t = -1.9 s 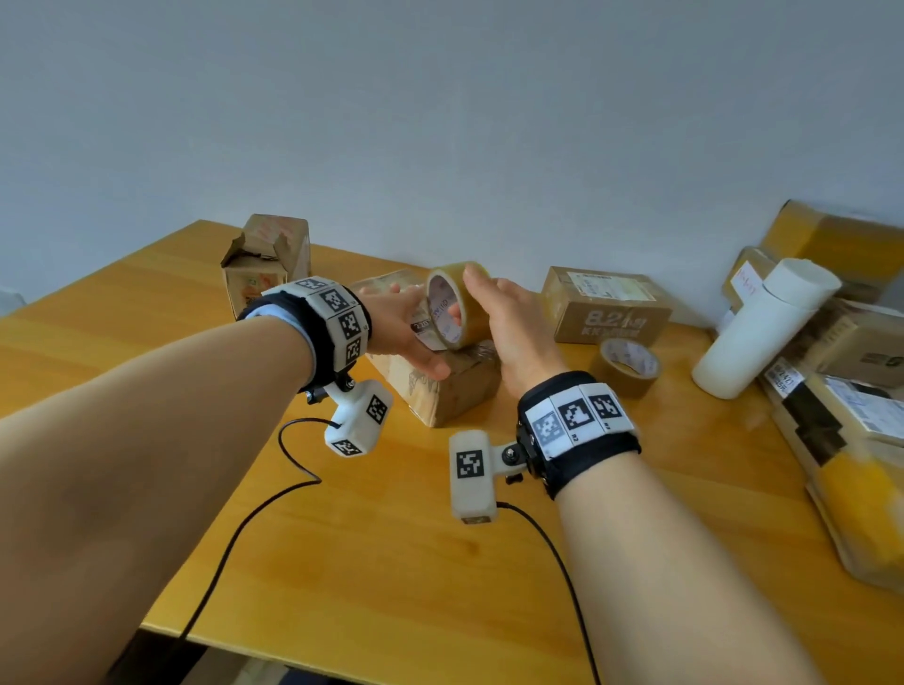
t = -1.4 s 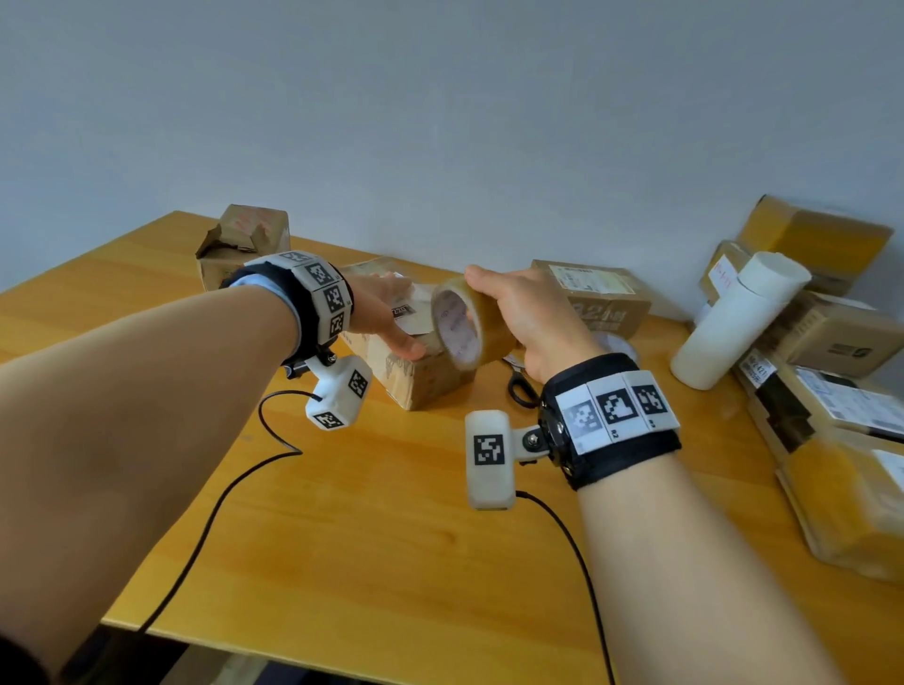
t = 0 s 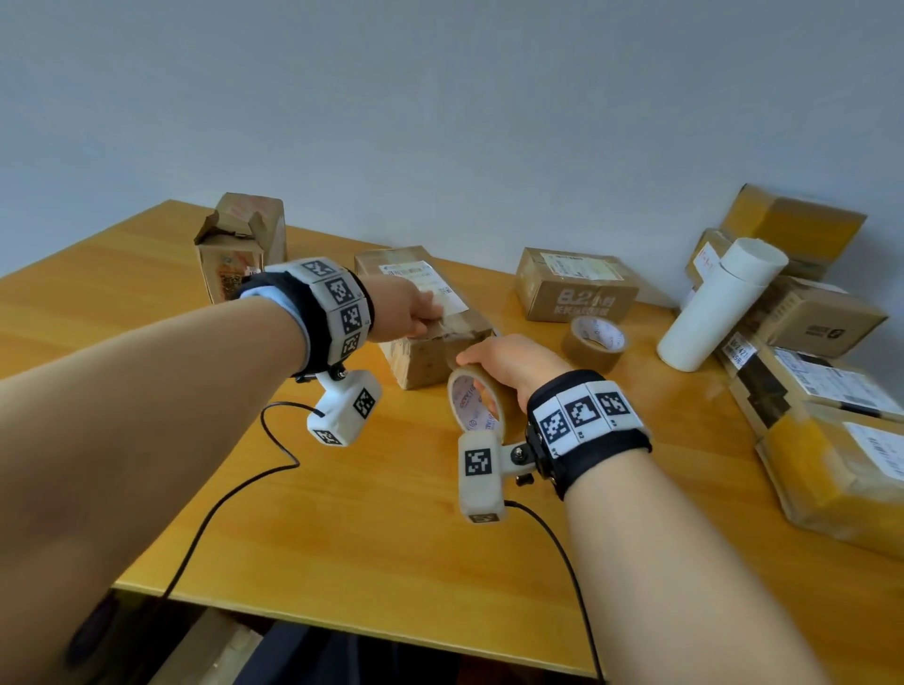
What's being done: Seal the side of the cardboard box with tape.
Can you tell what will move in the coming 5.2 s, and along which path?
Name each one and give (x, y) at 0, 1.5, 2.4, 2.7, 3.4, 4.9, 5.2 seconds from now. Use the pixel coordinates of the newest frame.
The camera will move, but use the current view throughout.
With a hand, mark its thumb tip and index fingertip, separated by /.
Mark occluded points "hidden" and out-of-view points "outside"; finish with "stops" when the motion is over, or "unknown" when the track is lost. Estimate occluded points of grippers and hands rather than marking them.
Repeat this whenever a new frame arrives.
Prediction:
long cardboard box with white label: (424, 319) (456, 282) (448, 286) (449, 289) (465, 299) (443, 381) (441, 379)
yellowish clear tape roll: (480, 404) (494, 169) (501, 189) (508, 205) (505, 207) (428, 279) (452, 288)
left hand: (419, 326)/(438, 309) (477, 283)/(467, 187) (459, 260)/(446, 163) (464, 255)/(461, 177) (456, 228)/(454, 188) (410, 322)/(412, 312) (403, 321)/(414, 297)
right hand: (459, 358)/(467, 366) (503, 121)/(491, 145) (511, 140)/(500, 147) (514, 155)/(504, 161) (514, 141)/(504, 167) (423, 308)/(439, 297) (462, 288)/(460, 281)

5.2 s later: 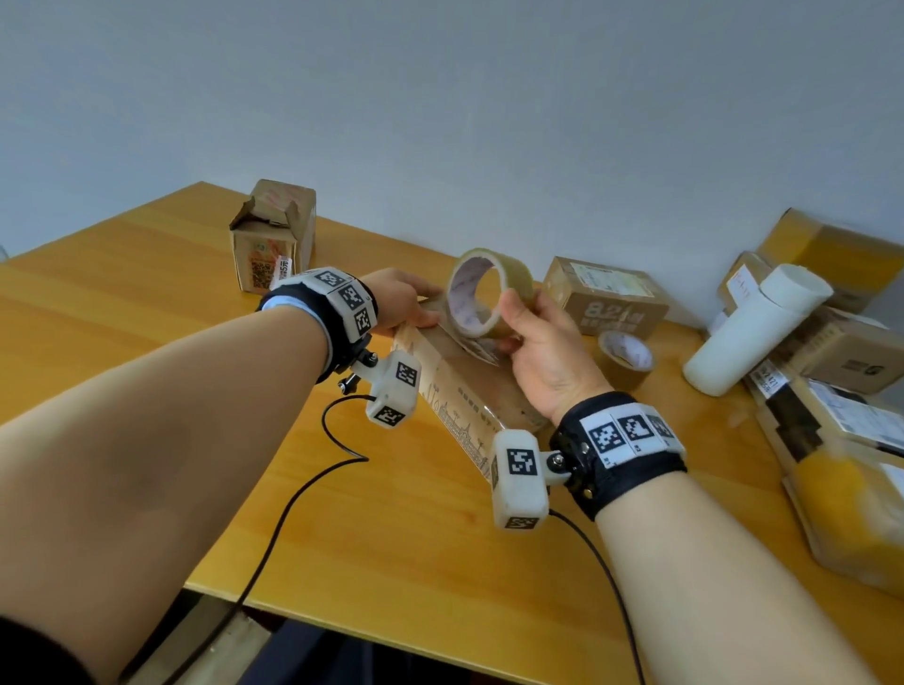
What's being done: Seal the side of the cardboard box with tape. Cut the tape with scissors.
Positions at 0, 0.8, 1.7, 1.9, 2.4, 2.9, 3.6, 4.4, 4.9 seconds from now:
long cardboard box with white label: (466, 384) (473, 392) (479, 346) (471, 347) (467, 337) (463, 338) (450, 355) (454, 355) (461, 339)
yellowish clear tape roll: (489, 294) (498, 315) (468, 273) (476, 275) (472, 274) (473, 275) (470, 276) (478, 262) (467, 257)
black-handled scissors: hidden hidden (582, 339) (582, 339) (544, 331) (541, 358) (517, 271) (505, 272) (540, 338)
left hand: (433, 322)/(444, 299) (469, 360)/(470, 304) (465, 329)/(422, 329) (453, 328)/(456, 339) (446, 310)/(457, 274) (451, 312)/(460, 282) (446, 317)/(460, 297) (468, 311)/(458, 292) (458, 304)/(455, 286)
right hand: (501, 295)/(498, 288) (509, 294)/(500, 288) (495, 352)/(497, 320) (514, 345)/(506, 319) (553, 331)/(552, 325) (547, 365)/(558, 363) (506, 291)/(511, 265) (497, 297)/(503, 290) (532, 359)/(536, 333)

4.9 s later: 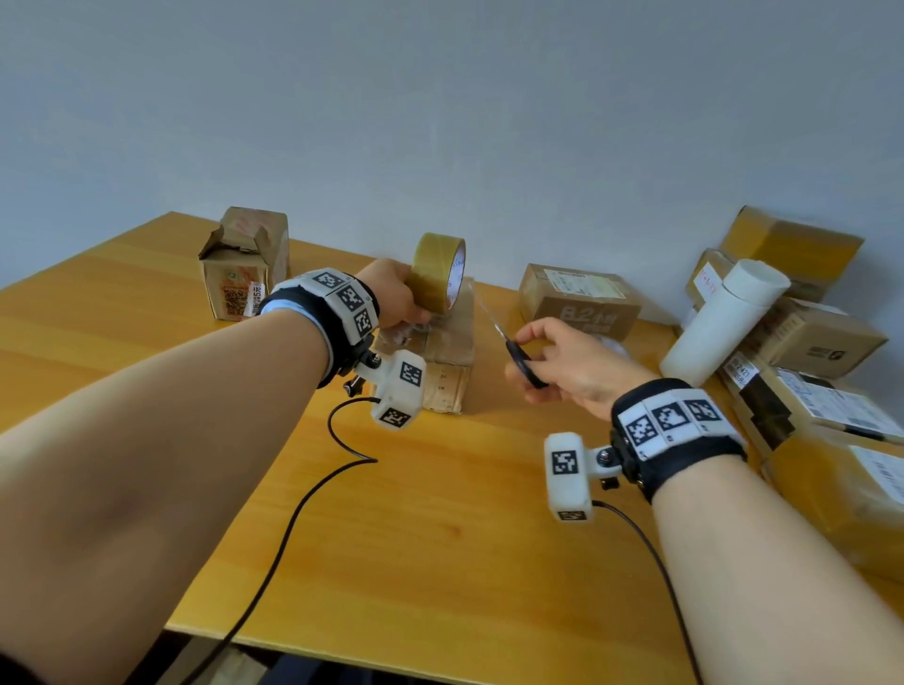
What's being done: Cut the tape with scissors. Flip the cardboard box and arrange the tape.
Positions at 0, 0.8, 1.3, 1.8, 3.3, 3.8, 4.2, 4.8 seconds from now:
yellowish clear tape roll: (438, 273) (438, 268) (440, 269) (437, 267) (445, 248) (446, 243) (463, 246) (480, 283)
black-handled scissors: (513, 347) (491, 338) (499, 340) (509, 346) (526, 387) (526, 419) stops
left hand: (433, 319)/(429, 301) (430, 314)/(426, 293) (431, 310)/(429, 288) (440, 315)/(433, 295) (438, 305)/(446, 278) (443, 298)/(449, 269) (467, 303)/(474, 277) (477, 290)/(480, 255)
right hand: (508, 368)/(511, 342) (490, 369)/(489, 336) (507, 351)/(499, 340) (513, 358)/(506, 346) (533, 399)/(536, 393) (505, 319)/(507, 323) (475, 288)/(486, 296) (508, 267)/(503, 274)

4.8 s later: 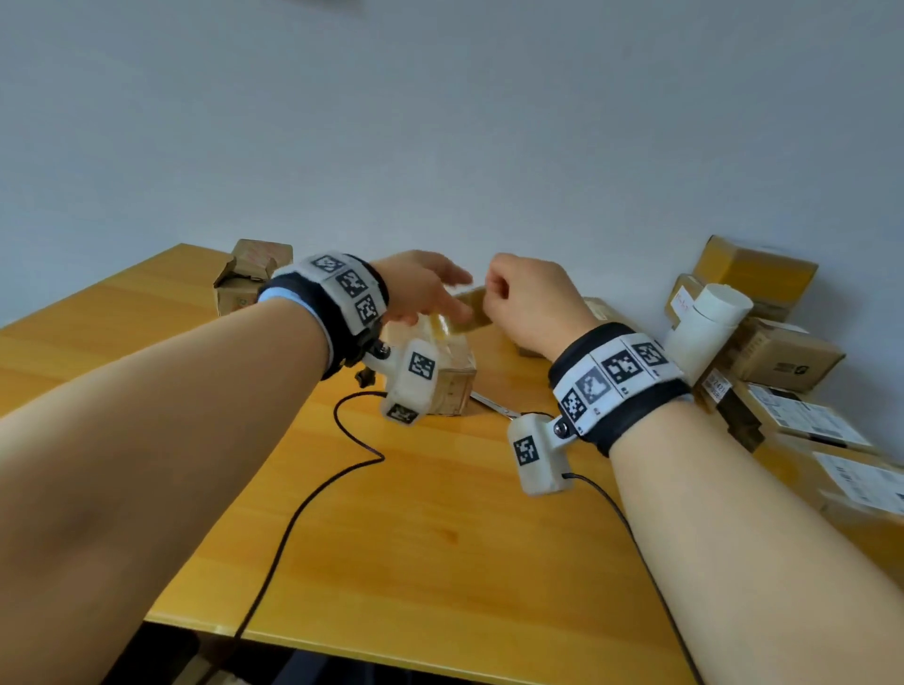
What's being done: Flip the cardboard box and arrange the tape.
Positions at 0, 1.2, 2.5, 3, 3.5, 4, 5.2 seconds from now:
long cardboard box with white label: (446, 367) (446, 367) (424, 352) (429, 363) (436, 386) (443, 389) (416, 411)
yellowish clear tape roll: (470, 306) (478, 278) (514, 367) (514, 367) (514, 367) hidden hidden
left hand: (468, 313)/(470, 282) (477, 318)/(474, 313) (408, 350)/(396, 317) (410, 347)/(403, 320) (422, 389)/(410, 310) (427, 383)/(412, 320) (423, 430)/(386, 331)
right hand: (495, 292)/(491, 299) (489, 284)/(492, 303) (415, 354)/(420, 334) (410, 336)/(421, 351) (414, 331)/(441, 320) (440, 336)/(442, 322) (413, 326)/(444, 350)

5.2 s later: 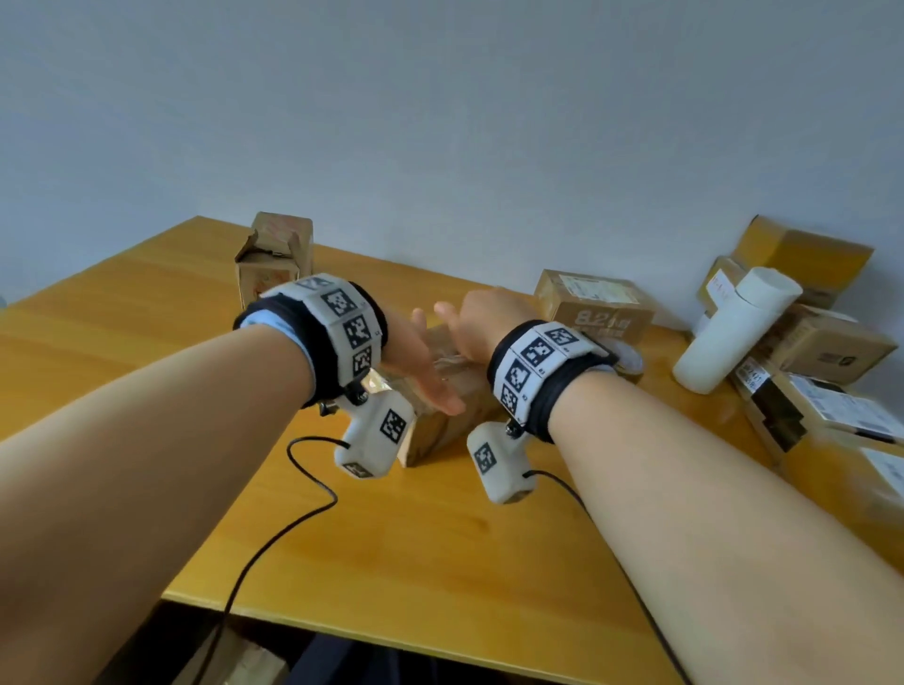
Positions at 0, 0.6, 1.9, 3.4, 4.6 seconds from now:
long cardboard box with white label: (445, 395) (435, 383) (493, 318) (453, 333) (442, 408)
left hand: (457, 417)/(413, 311) (402, 413)/(417, 297) (491, 371)/(462, 245) (446, 303)/(458, 239) (425, 427)/(436, 303)
right hand: (443, 307)/(474, 333) (447, 312)/(485, 318) (562, 176)/(515, 229) (492, 184)/(491, 221) (432, 361)/(435, 330)

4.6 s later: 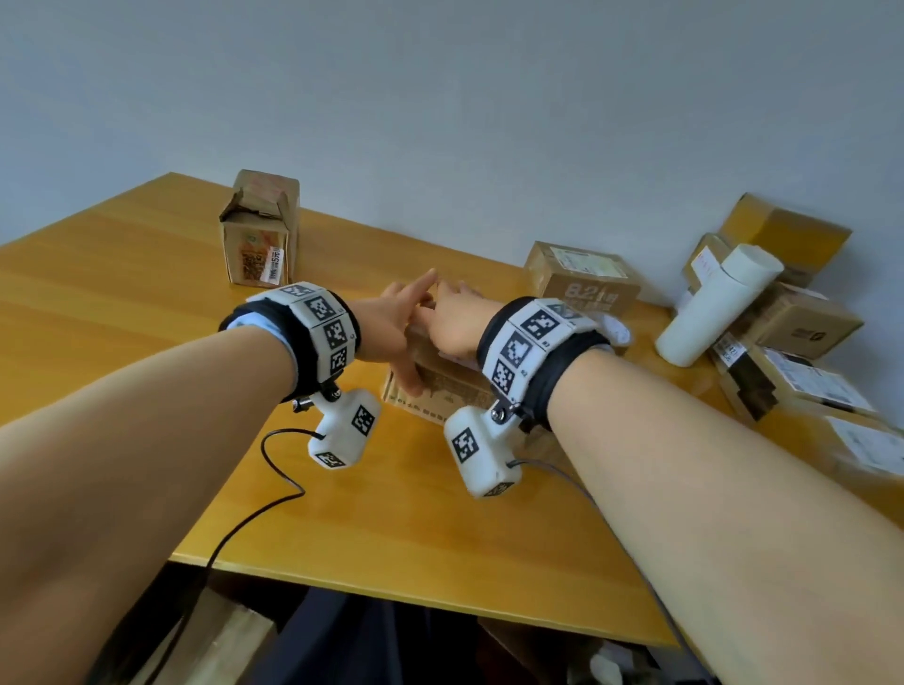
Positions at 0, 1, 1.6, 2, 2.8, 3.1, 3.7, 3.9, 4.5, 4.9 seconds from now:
long cardboard box with white label: (441, 374) (446, 378) (477, 388) (515, 309) (500, 315) (498, 302) (449, 334) (447, 322) (465, 259) (473, 243)
left hand: (422, 393)/(432, 270) (413, 396)/(452, 270) (455, 425)/(486, 308) (498, 362)/(522, 209) (517, 373)/(488, 212) (462, 334)/(492, 203) (373, 345)/(360, 325) (381, 338)/(368, 331) (427, 267)/(413, 271) (436, 265)/(435, 246)
right hand: (428, 328)/(430, 298) (455, 316)/(468, 297) (484, 318)/(484, 320) (568, 151)/(547, 184) (523, 172)/(533, 193) (485, 217)/(541, 203) (511, 315)/(529, 340) (510, 305)/(519, 324) (514, 286)/(516, 262) (513, 268)/(519, 258)

